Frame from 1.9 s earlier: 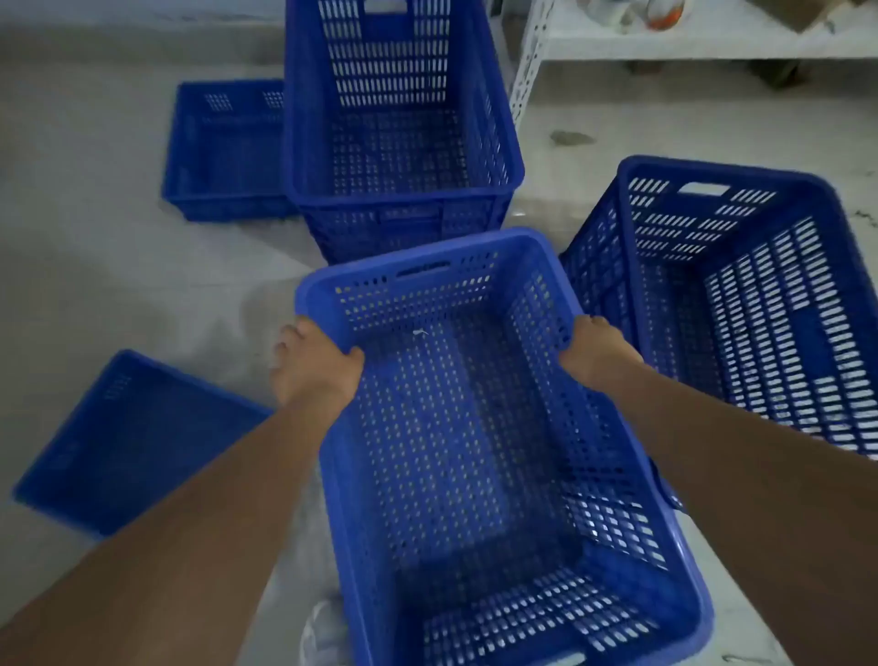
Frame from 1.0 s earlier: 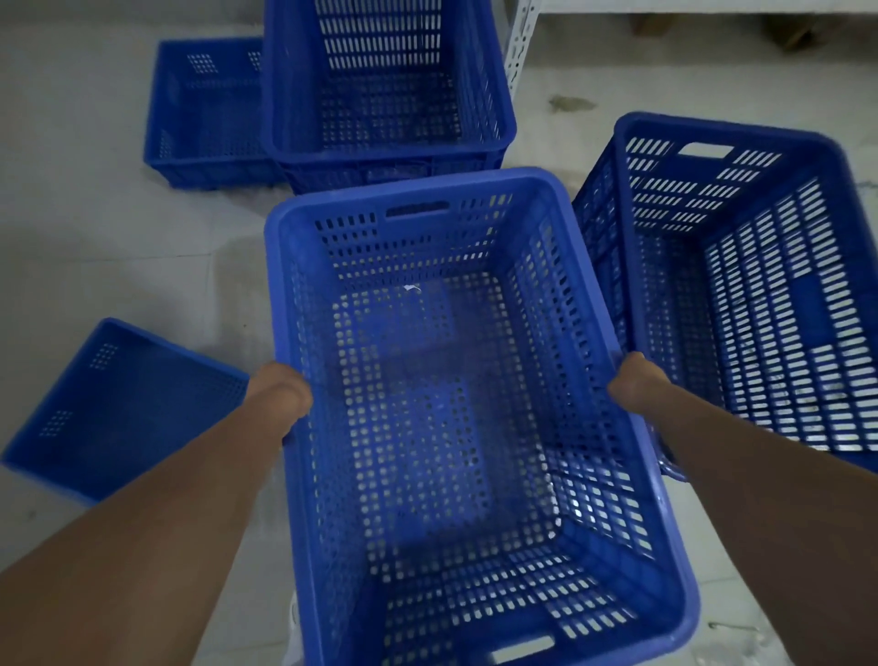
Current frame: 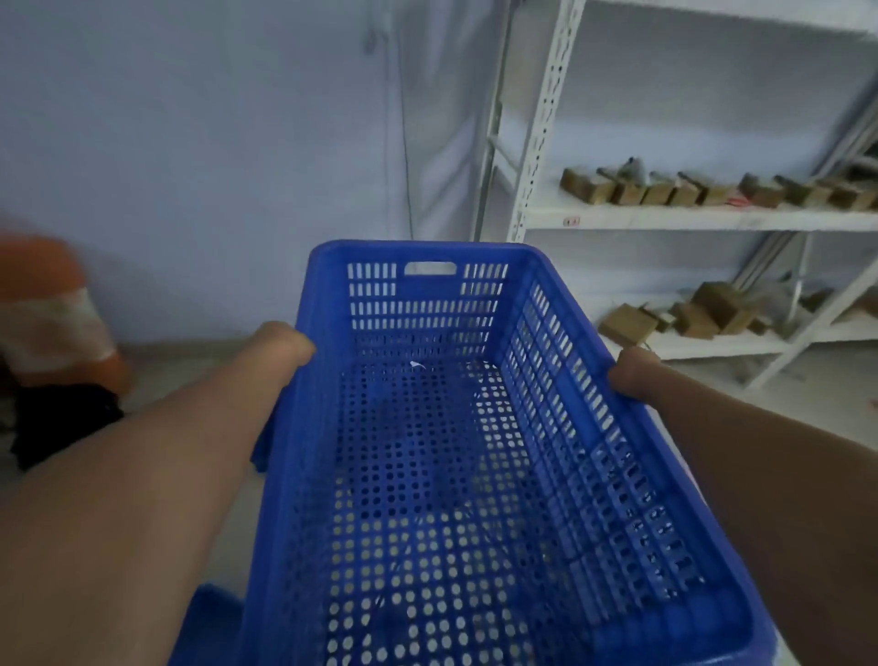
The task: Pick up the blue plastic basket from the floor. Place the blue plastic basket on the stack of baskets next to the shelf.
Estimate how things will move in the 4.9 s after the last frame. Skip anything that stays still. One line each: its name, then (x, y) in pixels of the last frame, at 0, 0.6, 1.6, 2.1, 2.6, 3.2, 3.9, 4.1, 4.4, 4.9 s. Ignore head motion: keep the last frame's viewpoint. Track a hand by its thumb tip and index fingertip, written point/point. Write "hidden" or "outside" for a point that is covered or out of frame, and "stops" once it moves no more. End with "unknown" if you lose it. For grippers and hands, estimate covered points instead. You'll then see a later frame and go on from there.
large blue perforated plastic basket: (466, 474) (420, 277) (410, 256) (409, 287) (408, 328) (410, 344) (408, 339) stops
left hand: (310, 354)/(298, 356) (270, 146)/(240, 146) (324, 209)/(324, 207) (325, 251)/(326, 246) (334, 294)/(334, 295) (334, 313)/(330, 313) stops
right hand: (615, 371)/(624, 374) (613, 200)/(621, 207) (516, 228)/(525, 231) (495, 263)/(507, 261) (488, 304)/(495, 304) (481, 326)/(490, 327) (480, 322)/(487, 324) (478, 322)/(485, 324) stops

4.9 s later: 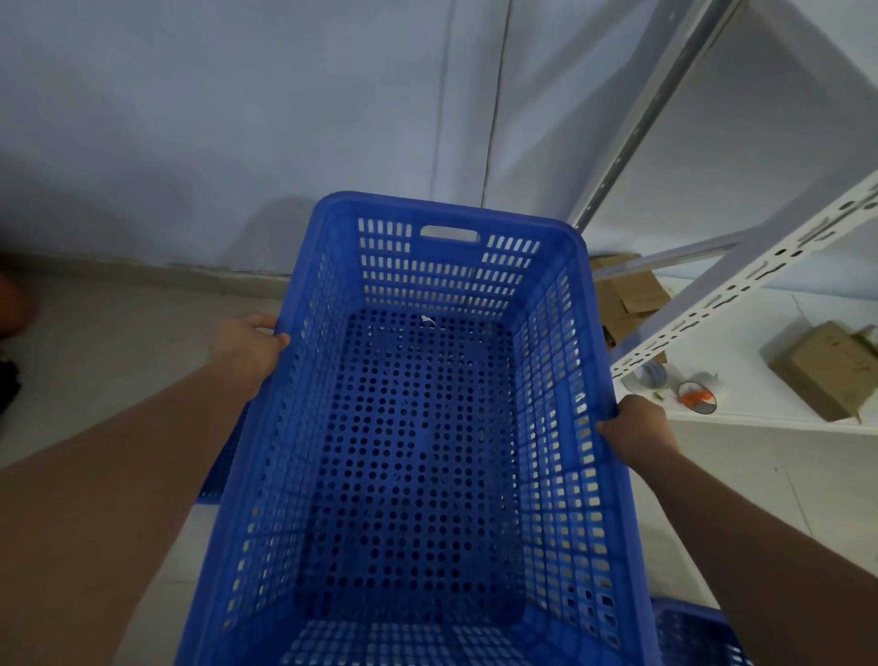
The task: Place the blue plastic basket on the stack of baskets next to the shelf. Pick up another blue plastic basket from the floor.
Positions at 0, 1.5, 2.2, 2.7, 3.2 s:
large blue perforated plastic basket: (428, 442) (428, 464) (546, 495) stops
left hand: (285, 330)/(279, 324) (281, 343)/(270, 339) (584, 260)/(556, 285) outside outside
right hand: (606, 424)/(612, 424) (599, 420)/(611, 416) (849, 425)/(804, 407) outside unknown

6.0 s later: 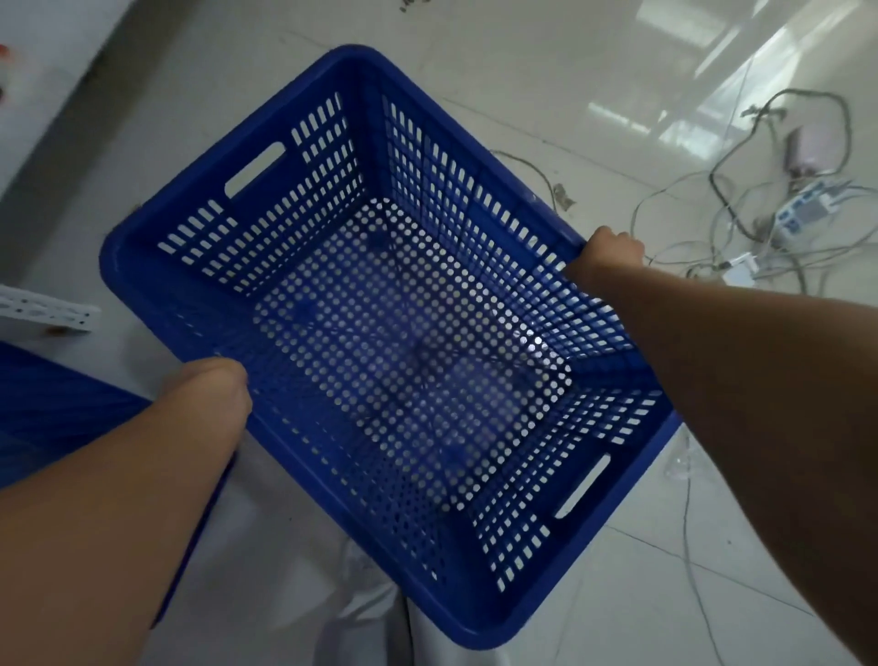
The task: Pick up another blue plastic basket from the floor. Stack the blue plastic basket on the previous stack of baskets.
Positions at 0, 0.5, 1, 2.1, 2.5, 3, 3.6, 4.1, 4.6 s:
large dark blue perforated plastic basket: (398, 350) (416, 292) outside hidden hidden hidden hidden outside outside
right hand: (574, 265)/(595, 250) (731, 84)/(760, 63) unknown

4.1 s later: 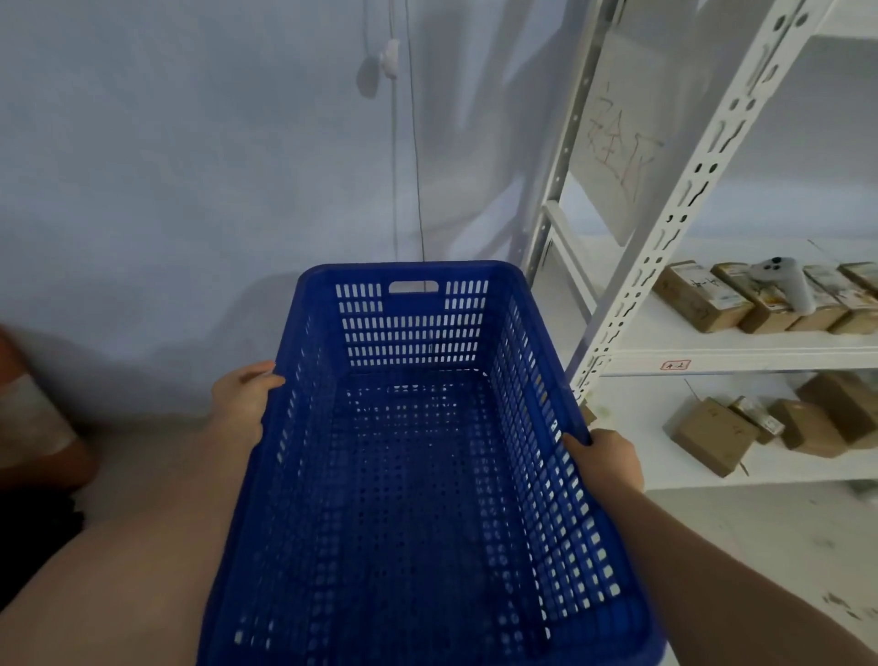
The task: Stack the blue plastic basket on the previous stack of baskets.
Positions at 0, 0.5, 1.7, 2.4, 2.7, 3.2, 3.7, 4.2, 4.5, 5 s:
large dark blue perforated plastic basket: (418, 474) (408, 483) (407, 492) (407, 489) (409, 493) (396, 532) stops
left hand: (280, 378)/(275, 362) (266, 378)/(263, 366) (254, 406)/(249, 388) (237, 409)/(239, 413) (258, 401)/(263, 397) (176, 475)/(181, 481) outside outside outside outside
right hand: (570, 437)/(579, 457) (559, 446)/(571, 469) (551, 454)/(561, 476) (554, 464)/(586, 456) (538, 422)/(550, 399) (437, 480)/(441, 434) outside/(444, 623) outside outside outside

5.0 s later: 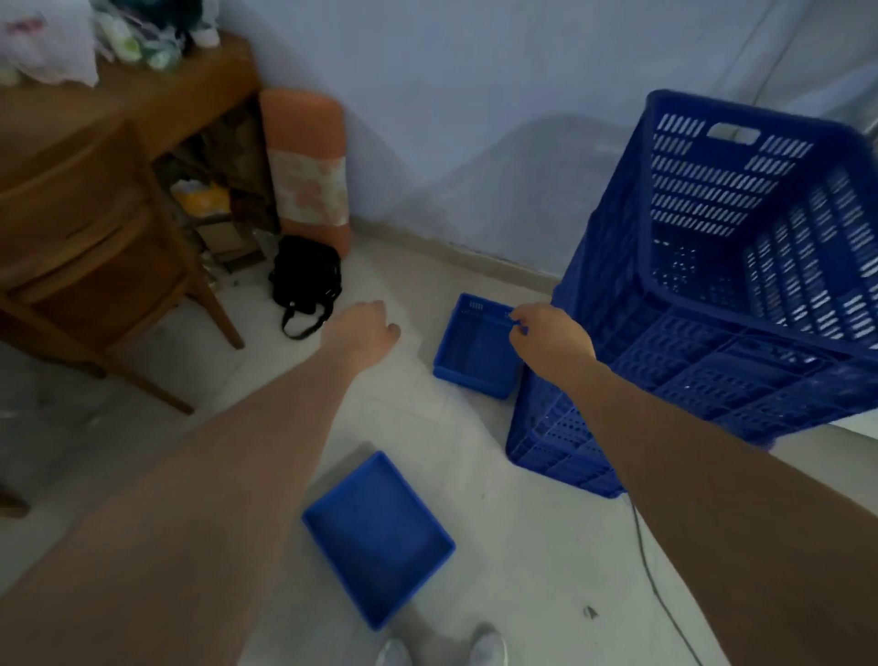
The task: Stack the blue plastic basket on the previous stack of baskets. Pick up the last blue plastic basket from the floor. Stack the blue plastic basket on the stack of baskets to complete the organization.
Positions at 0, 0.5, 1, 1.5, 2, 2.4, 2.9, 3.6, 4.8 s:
small shallow blue plastic basket: (379, 538) (379, 538) (379, 538) (377, 528) (380, 526) (380, 498) (364, 390) (464, 250) (489, 262)
left hand: (390, 320)/(377, 313) (352, 420)/(342, 418) (347, 495)/(337, 497) (332, 528)/(314, 529) (322, 541)/(319, 535) (309, 502)/(306, 495) (309, 397)/(307, 400) (394, 272)/(392, 275) (454, 268)/(451, 271)
right hand: (524, 322)/(515, 318) (439, 408)/(435, 403) (415, 473)/(413, 466) (413, 492)/(416, 484) (425, 497)/(423, 501) (435, 467)/(433, 469) (458, 378)/(454, 380) (526, 285)/(524, 286) (537, 300)/(543, 303)

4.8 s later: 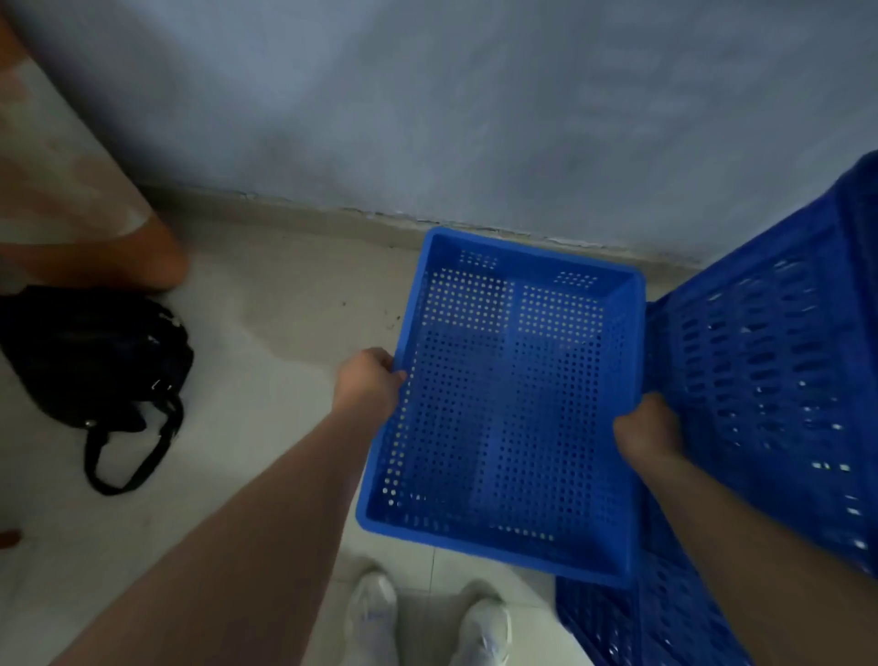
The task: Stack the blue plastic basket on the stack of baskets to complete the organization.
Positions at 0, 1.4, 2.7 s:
small shallow blue plastic basket: (505, 402) (488, 415) (488, 422)
left hand: (399, 369)/(392, 369) (409, 406)/(410, 406) (408, 408)/(407, 405)
right hand: (627, 423)/(636, 416) (571, 429)/(566, 420) (573, 437)/(570, 421)

